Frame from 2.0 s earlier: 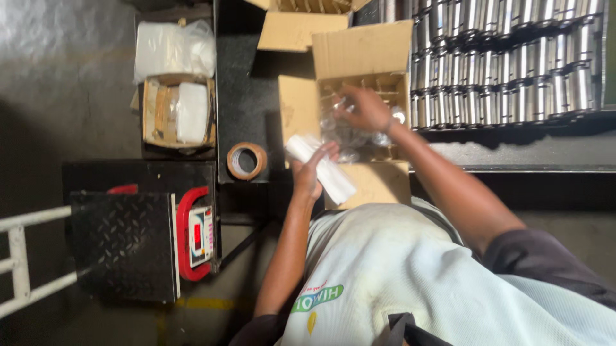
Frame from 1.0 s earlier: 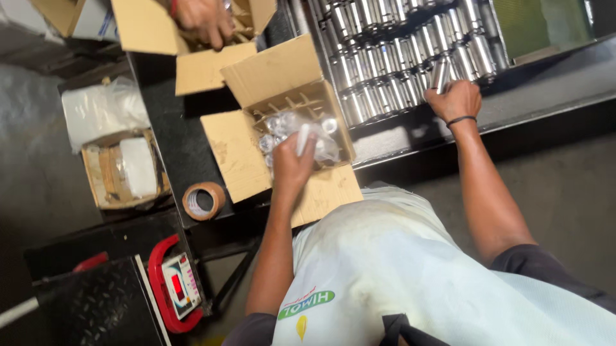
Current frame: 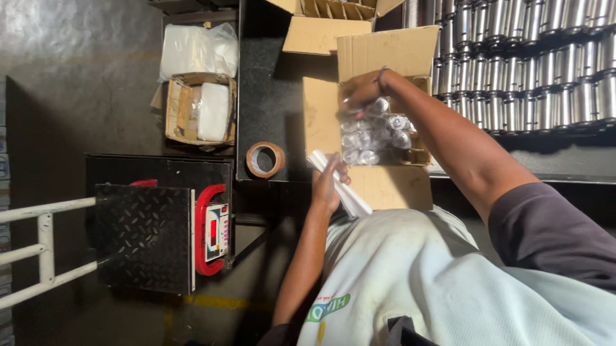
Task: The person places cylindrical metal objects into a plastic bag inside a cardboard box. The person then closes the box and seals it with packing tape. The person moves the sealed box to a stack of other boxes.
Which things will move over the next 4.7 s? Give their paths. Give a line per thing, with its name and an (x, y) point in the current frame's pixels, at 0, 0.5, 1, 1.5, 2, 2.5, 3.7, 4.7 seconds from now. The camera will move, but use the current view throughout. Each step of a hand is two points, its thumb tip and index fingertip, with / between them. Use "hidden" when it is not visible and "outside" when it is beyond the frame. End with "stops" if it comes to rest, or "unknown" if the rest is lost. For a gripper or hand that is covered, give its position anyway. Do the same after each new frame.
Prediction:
stack of white plastic bags: (339, 185) (357, 166) (392, 156) (387, 150) (380, 134) (414, 156) (372, 166) (369, 141)
steel cylinder: hidden hidden (567, 110) (567, 110) (560, 111) (405, 135) (350, 103) (350, 103)
clear plastic bag: hidden hidden hidden (440, 147) (415, 131) (391, 133) (350, 101) (350, 101)
left hand: (338, 156)/(339, 158) (352, 143)/(355, 133) (403, 126)/(409, 118) (415, 132)/(409, 127) (396, 134)/(389, 134) (404, 145)/(407, 135) (362, 140)/(365, 130) (384, 136)/(378, 138)
right hand: (342, 118)/(340, 111) (369, 148)/(367, 134) (440, 122)/(435, 128) (447, 139)/(447, 140) (507, 132)/(535, 124) (421, 148)/(417, 133) (395, 142)/(396, 145) (497, 69)/(517, 30)

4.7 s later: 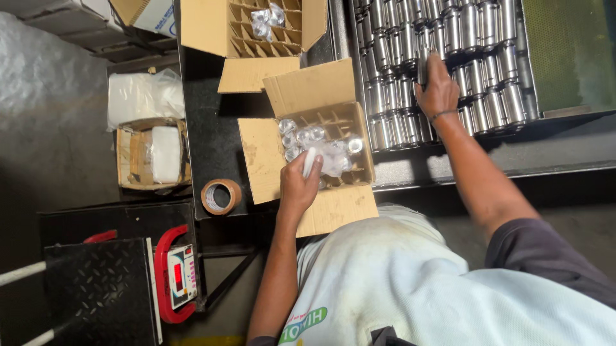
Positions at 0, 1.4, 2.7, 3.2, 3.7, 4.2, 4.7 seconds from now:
stack of white plastic bags: (310, 162) (301, 201) (323, 192) (303, 168) (304, 164) (299, 190) (313, 202)
steel cylinder: (424, 67) (316, 120) (302, 126) stops
steel cylinder: hidden hidden hidden hidden (364, 103) (330, 157) (308, 124)
clear plastic bag: (333, 157) (307, 111) (302, 126) (302, 126) (302, 126) hidden hidden
clear plastic bag: hidden hidden hidden (330, 158) (326, 151) (323, 163) (307, 124)
left hand: (322, 156)/(319, 158) (297, 173)/(298, 175) (306, 165)/(315, 159) (321, 162)/(319, 159) (316, 157)/(313, 159) (293, 160)/(298, 160) (311, 178)/(314, 174)
right hand: (421, 80)/(429, 44) (313, 129)/(313, 110) (332, 158)/(332, 159) (363, 134)/(371, 103) (380, 98)/(371, 111) (330, 155)/(326, 145) (303, 136)/(316, 115)

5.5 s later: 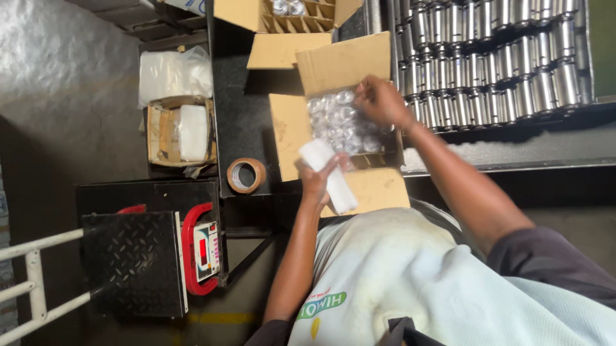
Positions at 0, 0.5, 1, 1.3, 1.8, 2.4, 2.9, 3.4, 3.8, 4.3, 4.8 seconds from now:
stack of white plastic bags: (328, 176) (360, 137) (337, 141) (347, 137) (336, 175) (339, 180) (332, 185) (331, 188) (335, 185) (359, 174) (341, 144)
steel cylinder: hidden hidden hidden (380, 130) (369, 94) (356, 98) (355, 94) (363, 93) (360, 96) stops
clear plastic bag: hidden (377, 150) (372, 135) (371, 122) (365, 90) (354, 97) (352, 94) (365, 89) (358, 96) stops
left hand: (336, 157)/(335, 150) (370, 139)/(367, 136) (350, 136)/(344, 147) (362, 136)/(361, 130) (334, 142)/(337, 147) (340, 155)/(340, 153) (330, 160)/(330, 158) (328, 164)/(330, 162) (337, 164)/(338, 158) (347, 148)/(351, 140) (359, 145)/(353, 147)
right hand: (350, 112)/(352, 103) (387, 154)/(388, 131) unknown

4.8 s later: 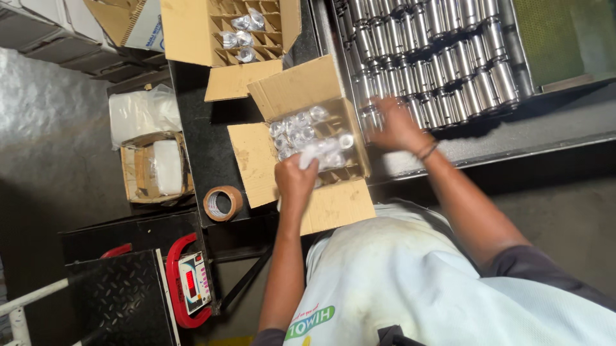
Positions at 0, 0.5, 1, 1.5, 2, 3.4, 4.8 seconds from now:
stack of white plastic bags: (306, 159) (311, 159) (313, 190) (318, 197) (325, 182) (322, 191) (320, 153)
steel cylinder: hidden (382, 80) (335, 166) (326, 131) stops
steel cylinder: hidden hidden hidden hidden hidden (349, 167) (343, 128)
clear plastic bag: (327, 151) (333, 145) (334, 164) (335, 120) hidden hidden hidden
left hand: (323, 158)/(319, 160) (321, 150)/(319, 152) (309, 161)/(313, 164) (316, 180)/(322, 174) (332, 156)/(333, 150) (316, 160)/(322, 162) (334, 154)/(333, 154)
right hand: (367, 130)/(370, 99) (397, 80)/(398, 92) (346, 162)/(340, 154) (335, 115)/(335, 102) (357, 147)/(355, 146) (357, 161)/(353, 155) (422, 109)/(443, 82)

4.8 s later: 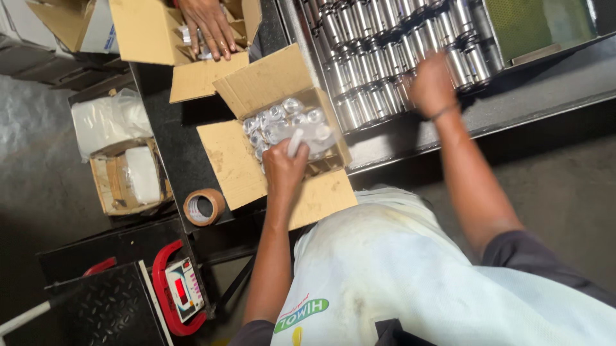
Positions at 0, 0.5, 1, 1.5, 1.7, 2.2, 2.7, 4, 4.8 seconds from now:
stack of white plastic bags: (295, 143) (305, 144) (297, 150) (291, 180) (301, 187) (318, 173) (299, 148) (296, 194) (308, 153)
steel cylinder: hidden (366, 88) (358, 134) (343, 149) (322, 90) (311, 102) stops
steel cylinder: hidden hidden hidden hidden hidden hidden (461, 67) (305, 172) hidden
clear plastic bag: (313, 136) (325, 138) (316, 138) (327, 146) (314, 85) (310, 101) (310, 101) (310, 101) hidden
clear plastic bag: hidden hidden hidden hidden hidden (343, 150) (326, 148) (315, 169) hidden
left hand: (309, 142)/(309, 143) (314, 138)/(310, 138) (308, 144)/(307, 141) (286, 152)/(289, 154) (294, 161)/(295, 159) (316, 147)/(316, 140) (317, 146)/(317, 147) (297, 174)/(299, 168) (324, 154)/(323, 151)
right hand: (396, 89)/(414, 59) (377, 85)/(388, 69) (366, 126)/(363, 129) (340, 151)/(337, 131) (331, 93)/(333, 80) (338, 139)/(342, 140) (426, 104)/(446, 80) (326, 182)/(321, 153) (409, 123)/(420, 94)

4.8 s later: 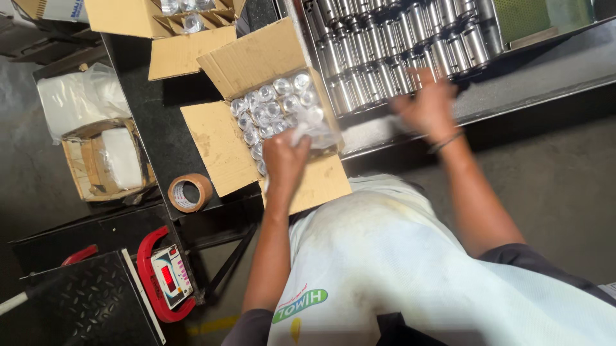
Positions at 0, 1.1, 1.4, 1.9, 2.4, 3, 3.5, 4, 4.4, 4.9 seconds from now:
stack of white plastic bags: (298, 136) (290, 176) (295, 166) (319, 139) (301, 138) (293, 169) (292, 171) (309, 152) (313, 136) (299, 138)
steel cylinder: hidden hidden hidden hidden (404, 73) (341, 136) (339, 143) (335, 146) (332, 147) (327, 150)
clear plastic bag: (321, 134) (320, 154) (319, 153) hidden hidden hidden hidden hidden hidden hidden
clear plastic bag: hidden hidden hidden (331, 162) (325, 124) (325, 144) (341, 143) (337, 145) (333, 147) (327, 150)
clear plastic bag: hidden hidden hidden hidden hidden hidden hidden hidden (329, 154) (309, 113)
left hand: (315, 136)/(314, 134) (284, 148)/(284, 146) (299, 147)/(298, 138) (332, 138)/(329, 132) (312, 135)/(311, 135) (290, 135)/(297, 139) (292, 145)/(293, 142) (298, 134)/(302, 122) (324, 134)/(319, 135) (309, 128)/(309, 128)
right hand: (401, 106)/(413, 75) (334, 167)/(329, 132) (328, 152)/(328, 135) (343, 149)/(337, 119) (412, 82)/(411, 90) (342, 137)/(334, 133) (343, 158)/(338, 140) (318, 139)/(318, 128) (332, 144)/(330, 122) (424, 74)/(429, 84)

